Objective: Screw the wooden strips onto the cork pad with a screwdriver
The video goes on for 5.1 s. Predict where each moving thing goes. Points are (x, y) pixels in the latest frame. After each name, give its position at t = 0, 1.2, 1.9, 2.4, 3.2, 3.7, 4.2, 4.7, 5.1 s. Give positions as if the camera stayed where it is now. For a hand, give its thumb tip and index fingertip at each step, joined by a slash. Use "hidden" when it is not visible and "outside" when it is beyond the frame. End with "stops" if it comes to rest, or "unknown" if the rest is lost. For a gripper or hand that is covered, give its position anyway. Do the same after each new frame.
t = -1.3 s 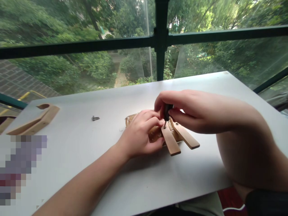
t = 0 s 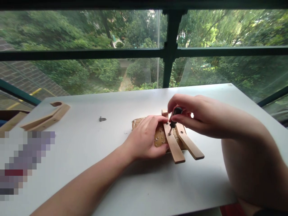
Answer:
left hand: (166, 143)/(168, 122) (166, 144)/(169, 124) (166, 143)/(168, 125) (167, 143)/(166, 127) (167, 144)/(168, 124) stops
right hand: (174, 118)/(172, 115) (178, 117)/(174, 114) (170, 113)/(176, 118) (172, 124)/(169, 124) (179, 124)/(168, 118) (174, 126)/(189, 122) (177, 123)/(172, 121) (181, 125)/(172, 122) (174, 124)/(184, 124)

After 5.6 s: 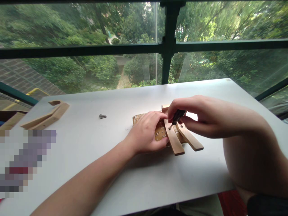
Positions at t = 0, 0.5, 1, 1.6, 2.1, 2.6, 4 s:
black-handled screwdriver: (177, 117) (181, 102) (175, 105) (176, 108) (174, 107) stops
right hand: (184, 124)/(170, 122) (184, 105)/(179, 102) (178, 107)/(172, 104) (182, 112)/(172, 113) (178, 110)/(170, 111) (180, 112)/(170, 112) (176, 108)/(167, 105)

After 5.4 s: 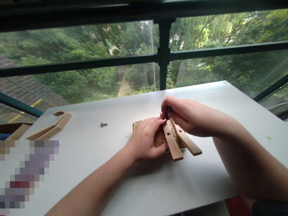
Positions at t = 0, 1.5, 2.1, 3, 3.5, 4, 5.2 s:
black-handled screwdriver: (168, 112) (169, 113) (171, 111) (172, 114) (169, 117) (170, 112) (182, 124)
left hand: (165, 144)/(168, 122) (166, 144)/(167, 122) (166, 144)/(168, 122) (165, 144)/(168, 125) (166, 143)/(167, 125) (166, 144)/(167, 124) (169, 151)/(167, 127)
right hand: (171, 114)/(165, 115) (170, 116)/(167, 115) (167, 114)/(166, 112) (164, 118)/(172, 115) (169, 123)/(163, 118) (165, 118)/(172, 114) (178, 124)/(177, 118)

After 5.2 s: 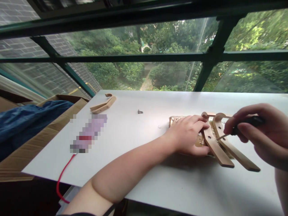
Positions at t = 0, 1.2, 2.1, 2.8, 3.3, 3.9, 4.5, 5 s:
left hand: (210, 151)/(210, 127) (206, 146)/(212, 128) stops
right hand: (234, 127)/(235, 120) (242, 133)/(242, 114) (234, 133)/(244, 113) (234, 130)/(240, 120) (244, 128)/(240, 115) (232, 130)/(240, 125) (235, 126)/(241, 122) (243, 130)/(249, 121)

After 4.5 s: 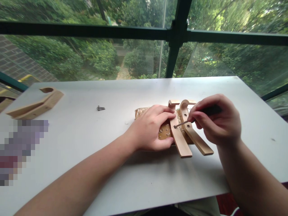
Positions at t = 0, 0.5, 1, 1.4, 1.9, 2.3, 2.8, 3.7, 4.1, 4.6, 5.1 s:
black-handled screwdriver: (199, 115) (197, 117) (192, 121) (196, 119) (194, 117) (194, 121) (196, 118) (197, 119) (194, 120) (195, 120) (198, 118)
left hand: (171, 138)/(177, 118) (171, 139)/(177, 118) (172, 138)/(178, 119) (171, 139)/(178, 118) (171, 138)/(178, 119) (171, 139)/(177, 118) (171, 139)/(177, 118) (178, 129)/(180, 126) (175, 129)/(179, 126) (173, 129)/(179, 124) (167, 128)/(178, 119)
right hand: (194, 114)/(199, 109) (200, 118)/(204, 108) (189, 129)/(187, 118) (186, 125)/(187, 112) (197, 123)/(189, 109) (190, 128)/(189, 119) (187, 127)/(188, 116) (190, 128)/(192, 104) (195, 127)/(189, 116) (187, 127)/(194, 120) (188, 124)/(190, 115)

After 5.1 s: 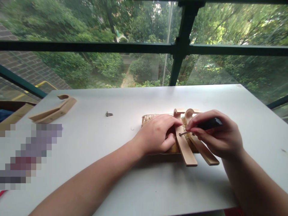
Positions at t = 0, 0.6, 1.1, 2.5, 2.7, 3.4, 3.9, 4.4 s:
black-handled screwdriver: (202, 127) (200, 128) (197, 123) hidden (190, 124) (190, 130) (192, 125) (229, 94)
left hand: (172, 135)/(182, 126) (172, 136)/(181, 132) (162, 129)/(163, 127) (153, 154)/(153, 130) (153, 154)/(153, 130) stops
right hand: (192, 131)/(195, 123) (196, 136)/(198, 128) (190, 128)/(192, 113) unknown

